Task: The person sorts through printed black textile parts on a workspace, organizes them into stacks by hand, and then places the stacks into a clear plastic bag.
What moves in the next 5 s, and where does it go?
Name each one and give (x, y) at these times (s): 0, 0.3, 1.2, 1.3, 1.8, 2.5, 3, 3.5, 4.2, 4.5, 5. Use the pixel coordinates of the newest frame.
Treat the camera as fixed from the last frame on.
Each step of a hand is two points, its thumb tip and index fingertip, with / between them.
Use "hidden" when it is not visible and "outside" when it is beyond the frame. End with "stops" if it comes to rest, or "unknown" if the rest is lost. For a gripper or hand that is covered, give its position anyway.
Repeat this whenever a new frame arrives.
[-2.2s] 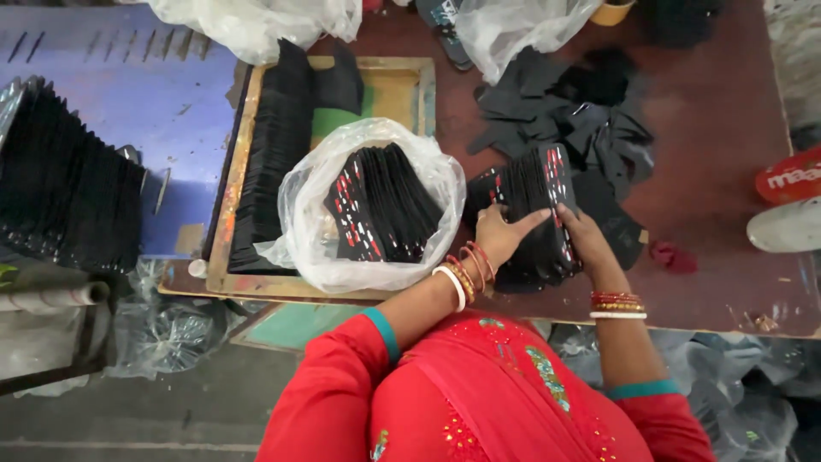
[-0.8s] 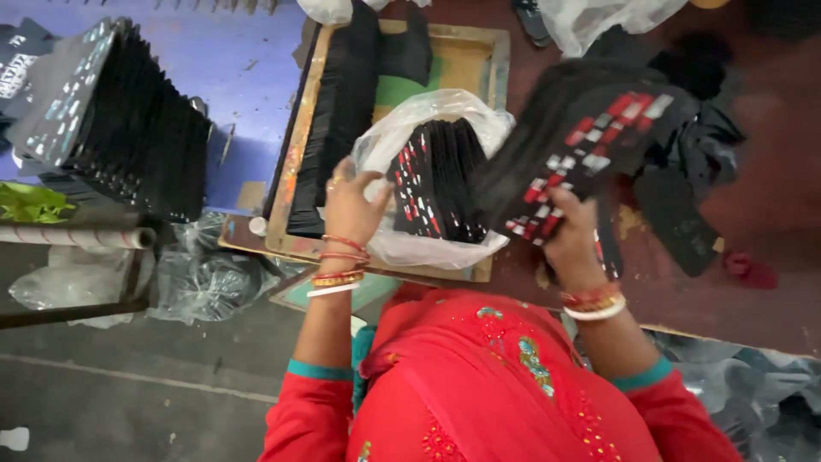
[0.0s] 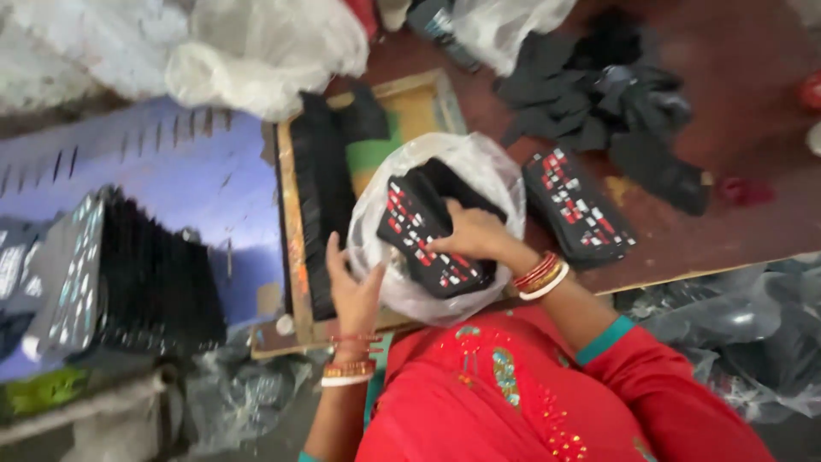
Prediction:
stack of printed black textile parts: (439, 228) (439, 214) (476, 188) stops
stack of printed black textile parts: (577, 208) (577, 208) (637, 187) (642, 180) (609, 178) (609, 157) (629, 140) (630, 162) (626, 163) (628, 166) (621, 171)
clear plastic packing bag: (436, 228) (440, 217) (470, 186) stops
left hand: (377, 264)/(348, 233) (384, 271)/(378, 254) (579, 314)/(584, 287) (619, 293)/(614, 265) (622, 190)/(568, 189) (607, 223)/(594, 212) (589, 225)/(591, 211) (595, 223)/(598, 209) (593, 230)/(598, 215) (595, 229)/(598, 214) (589, 241)/(593, 224)
right hand: (427, 248)/(448, 204) (405, 267)/(412, 204) (649, 177)/(671, 174) (651, 174)/(675, 177) (612, 166)/(614, 176) (621, 174)/(623, 113) (653, 160)/(658, 105) (647, 182)/(651, 130) (647, 182)/(652, 132) (647, 181)/(653, 132) (636, 186)/(639, 137)

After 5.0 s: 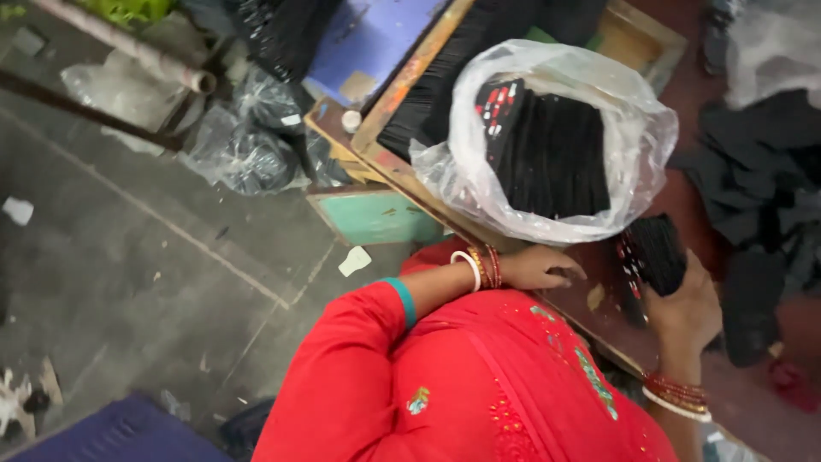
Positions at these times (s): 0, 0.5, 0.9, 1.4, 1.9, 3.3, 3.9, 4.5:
stack of printed black textile parts: (649, 261) (664, 258) (606, 261) (602, 270) (609, 273) (581, 148) (566, 137) (566, 137)
single black textile piece with writing: (752, 305) (752, 305) (752, 305) (752, 305) (752, 305) (752, 305) (727, 285) (710, 299)
left hand: (567, 286)/(583, 278) (590, 308)/(609, 289) (594, 280)/(593, 263) (594, 277)/(589, 253) (611, 285)/(606, 245) (499, 170)/(506, 119) (472, 152)/(473, 118) (601, 240)/(609, 230)
right hand: (644, 282)/(691, 250) (651, 281)/(715, 268) (606, 290)/(643, 275) (605, 288)/(615, 271) (606, 285)/(603, 274) (545, 154)/(588, 108) (740, 305)/(747, 299) (707, 335)/(729, 335)

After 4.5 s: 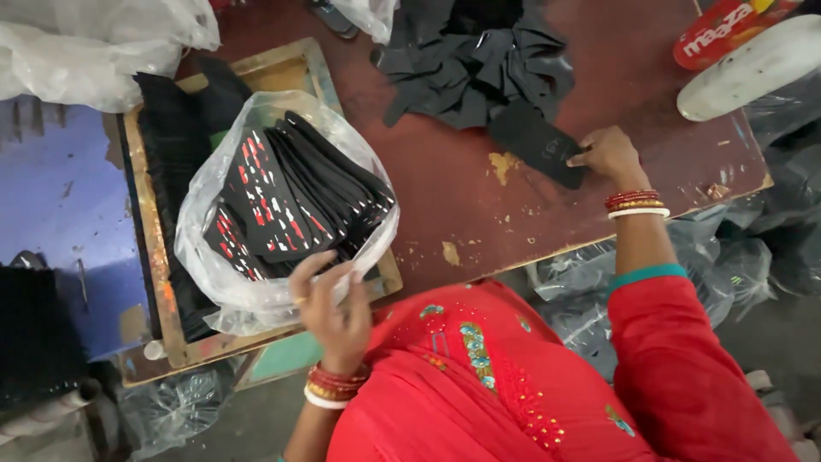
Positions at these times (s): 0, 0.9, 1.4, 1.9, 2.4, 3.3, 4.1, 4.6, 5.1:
clear plastic packing bag: (285, 212) (285, 212) (285, 212) (285, 212) (285, 212) (285, 212) (285, 212) (297, 204) (250, 237)
single black textile piece with writing: (539, 144) (499, 238) (487, 236) (450, 250) (450, 267) (443, 266) (349, 134) hidden hidden
small scrap of brown tape: hidden (497, 185) (480, 213) (448, 226) (437, 221) (423, 220) (354, 239) (253, 250) (325, 256)
left hand: (348, 272)/(341, 265) (487, 220)/(477, 182) (480, 230)/(467, 211) (443, 237)/(434, 233) (419, 240)/(417, 228) (404, 225)/(404, 227) (344, 261)/(331, 266) (241, 264)/(220, 254) (284, 292)/(285, 284)
right hand: (570, 163)/(583, 145) (509, 213)/(506, 188) (485, 229)/(485, 215) (460, 240)/(449, 231) (450, 237)/(445, 230) (465, 249)/(456, 238) (412, 86)/(393, 84) (307, 264)/(292, 268) (326, 269)/(318, 255)

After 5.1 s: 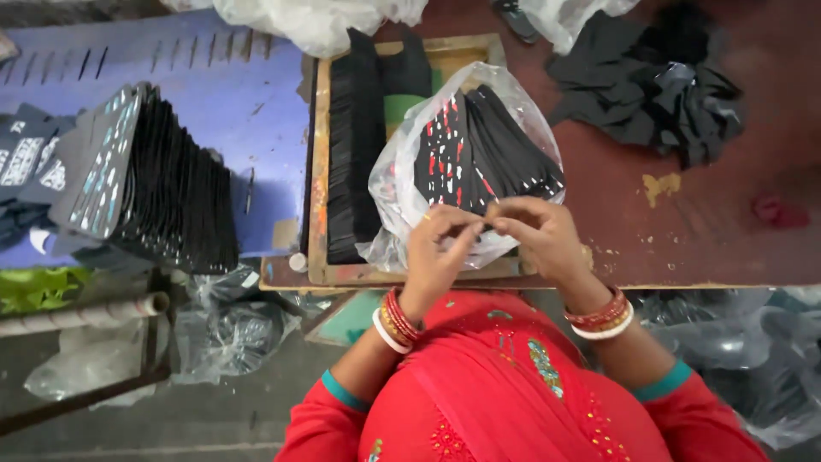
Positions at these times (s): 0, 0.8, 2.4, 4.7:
clear plastic packing bag: (464, 169) (463, 176) outside hidden
clear plastic bag with white label: (571, 18) (571, 18) (571, 18) outside
left hand: (474, 228)/(477, 222) (415, 220)/(382, 186) (695, 126)/(672, 83) unknown
right hand: (501, 225)/(494, 211) (586, 206)/(614, 162) unknown

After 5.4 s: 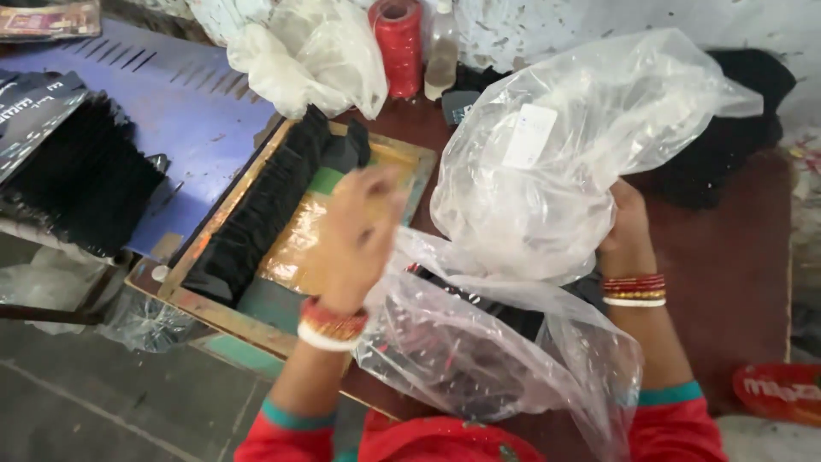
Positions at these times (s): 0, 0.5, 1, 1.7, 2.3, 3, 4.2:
clear plastic bag with white label: (564, 154) (562, 210) (546, 219) (487, 127) (476, 142) stops
tall stack of printed black textile parts: (718, 135) (718, 135) (718, 135) (718, 135) (702, 140) (718, 215) outside
left hand: (397, 202)/(386, 175) (488, 228)/(466, 187) (482, 241)/(477, 212) (484, 165)/(472, 146) (632, 186)/(634, 188) (634, 257)/(640, 265) (647, 336)/(637, 329)
right hand: (603, 169)/(577, 156) (582, 230)/(558, 213) (584, 234)/(560, 221) (678, 265)/(683, 258) (725, 195)/(709, 193) (702, 285)/(699, 276) (752, 370)/(788, 383)

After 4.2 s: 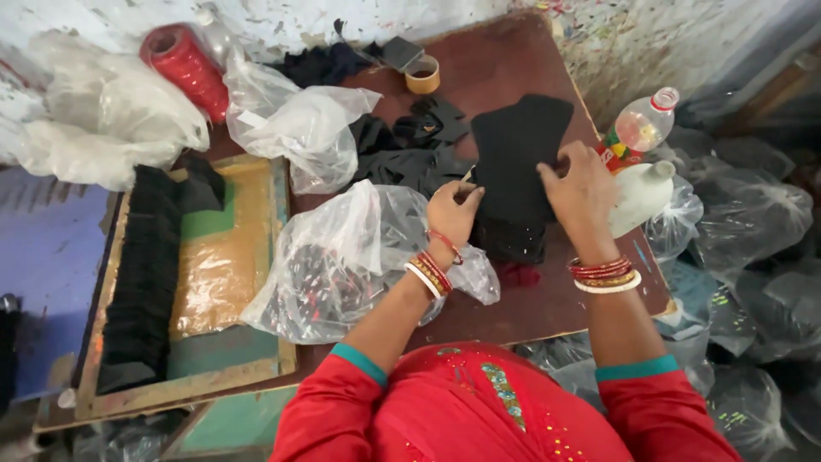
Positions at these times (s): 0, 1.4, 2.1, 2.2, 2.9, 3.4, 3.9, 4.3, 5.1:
clear plastic packing bag: (353, 263) (353, 263) (353, 263) (353, 263) (353, 270) (326, 278) (318, 251) (351, 258) (313, 270)
tall stack of printed black textile parts: (520, 173) (370, 216) stops
stack of printed black textile parts: hidden (536, 185) (467, 217) (460, 220) (522, 198) (513, 183) (442, 252) (489, 223) (384, 268)
left hand: (479, 190)/(474, 191) (534, 192)/(517, 180) (446, 233)/(461, 215) (439, 234)/(453, 219) (390, 239)/(357, 218) (298, 360)/(284, 341) (320, 180)/(312, 174) (364, 311)/(358, 301) (236, 252)/(250, 226)
right hand: (545, 165)/(568, 159) (543, 198)/(553, 180) (546, 203)/(533, 178) (531, 209)/(502, 197) (529, 240)/(513, 214) (521, 228)/(501, 206) (464, 273)/(449, 232) (506, 251)/(488, 229) (388, 284)/(421, 228)

